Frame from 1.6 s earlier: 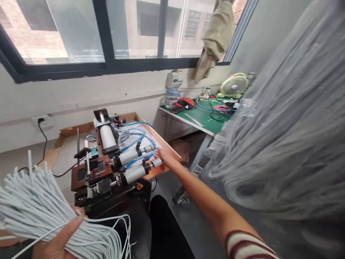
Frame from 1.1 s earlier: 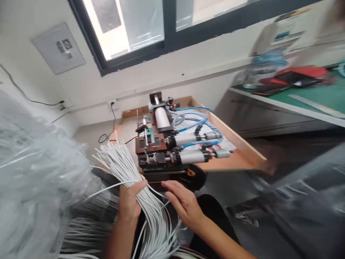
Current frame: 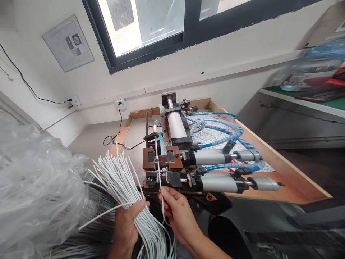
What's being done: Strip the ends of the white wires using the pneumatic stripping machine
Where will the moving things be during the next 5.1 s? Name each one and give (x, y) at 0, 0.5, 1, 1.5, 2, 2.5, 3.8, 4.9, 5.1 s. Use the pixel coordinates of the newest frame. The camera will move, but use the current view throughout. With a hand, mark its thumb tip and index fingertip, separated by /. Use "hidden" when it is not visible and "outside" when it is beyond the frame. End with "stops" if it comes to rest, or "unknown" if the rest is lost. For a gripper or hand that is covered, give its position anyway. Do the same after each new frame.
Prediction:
large bundle of white wires: (135, 205) (135, 208) (137, 209) (137, 209) (139, 212) (136, 209) stops
small bunch of stripped white wires: (162, 196) (161, 197) (173, 202) (173, 200) (173, 205) (179, 213) (179, 200) (181, 200) (179, 197)
left hand: (145, 201)/(140, 195) (148, 205)/(143, 202) (151, 213)/(149, 208) (151, 214)/(147, 209) (155, 217)/(152, 208) (149, 211)/(146, 206) (150, 211)/(146, 207) (151, 212)/(146, 207) (151, 214)/(146, 206)
right hand: (161, 188)/(161, 198) (160, 187)/(158, 193) (158, 195)/(155, 199) (159, 190)/(157, 196) (156, 199)/(154, 204) (161, 205)/(159, 211) (160, 194)/(162, 203) (162, 192)/(161, 197) (161, 190)/(160, 197)

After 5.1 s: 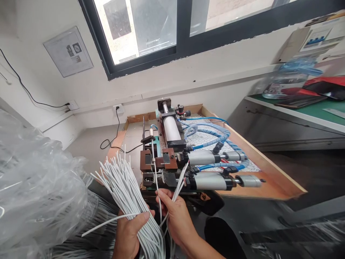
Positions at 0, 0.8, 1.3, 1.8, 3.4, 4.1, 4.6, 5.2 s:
large bundle of white wires: (135, 210) (136, 213) (136, 215) (136, 214) (138, 217) (135, 216) (134, 213) (134, 212)
small bunch of stripped white wires: (175, 196) (176, 204) (172, 202) (173, 202) (168, 203) (168, 197) (172, 197) (171, 202)
left hand: (148, 213)/(144, 206) (151, 216)/(147, 214) (151, 219)/(146, 215) (150, 218)/(147, 214) (152, 221)/(148, 212) (149, 216)/(145, 215) (148, 214)/(143, 210) (149, 214)/(146, 213)
right hand: (158, 190)/(157, 197) (157, 199)/(153, 200) (154, 199)/(150, 202) (156, 197)/(155, 208) (151, 202)/(151, 207) (153, 196)/(151, 200) (157, 190)/(154, 194) (155, 195)/(155, 201)

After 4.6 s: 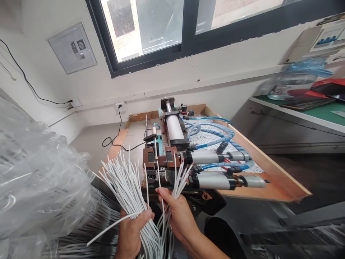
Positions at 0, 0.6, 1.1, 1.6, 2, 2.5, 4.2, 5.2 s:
large bundle of white wires: (137, 209) (137, 208) (136, 208) (134, 226) (134, 238) (145, 252) (139, 222) (139, 227)
small bunch of stripped white wires: (175, 194) (174, 199) (174, 192) (193, 237) outside outside hidden hidden
left hand: (150, 210)/(146, 207) (151, 210)/(148, 209) (149, 210)/(144, 204) (150, 227)/(142, 208) (151, 240)/(148, 232) outside/(167, 256) (152, 223)/(142, 202) unknown
right hand: (159, 187)/(157, 191) (158, 192)/(158, 198) (158, 187)/(155, 191) (177, 241)/(172, 251) outside outside unknown

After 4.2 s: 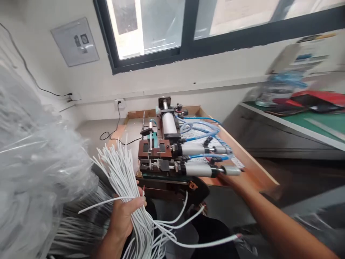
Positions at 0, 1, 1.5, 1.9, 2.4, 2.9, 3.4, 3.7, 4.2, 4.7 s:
large bundle of white wires: (132, 198) (132, 200) (132, 201) (130, 196) (125, 187) (125, 184) (126, 184) (126, 184) (132, 188) (131, 186)

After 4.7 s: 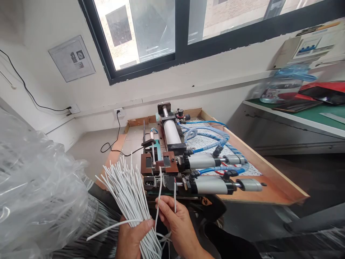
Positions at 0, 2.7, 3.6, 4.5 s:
large bundle of white wires: (136, 214) hidden (132, 218) outside
right hand: (158, 200)/(155, 205) (153, 208)/(152, 212) (157, 198)/(157, 204) outside

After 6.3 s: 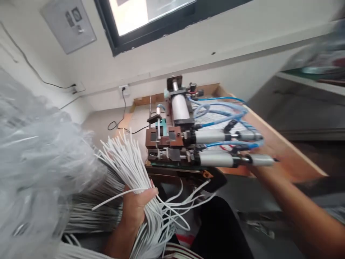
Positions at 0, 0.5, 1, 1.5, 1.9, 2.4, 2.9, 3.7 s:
large bundle of white wires: (140, 187) (135, 186) (142, 185) (145, 193) (143, 193) (145, 193) (144, 193) (137, 188)
left hand: (156, 189)/(146, 179) (150, 188)/(147, 183) (155, 191)/(153, 185) (160, 203)/(157, 194) (160, 204)/(152, 186) (157, 205)/(153, 186) (156, 206)/(153, 186) (153, 192)/(144, 181)

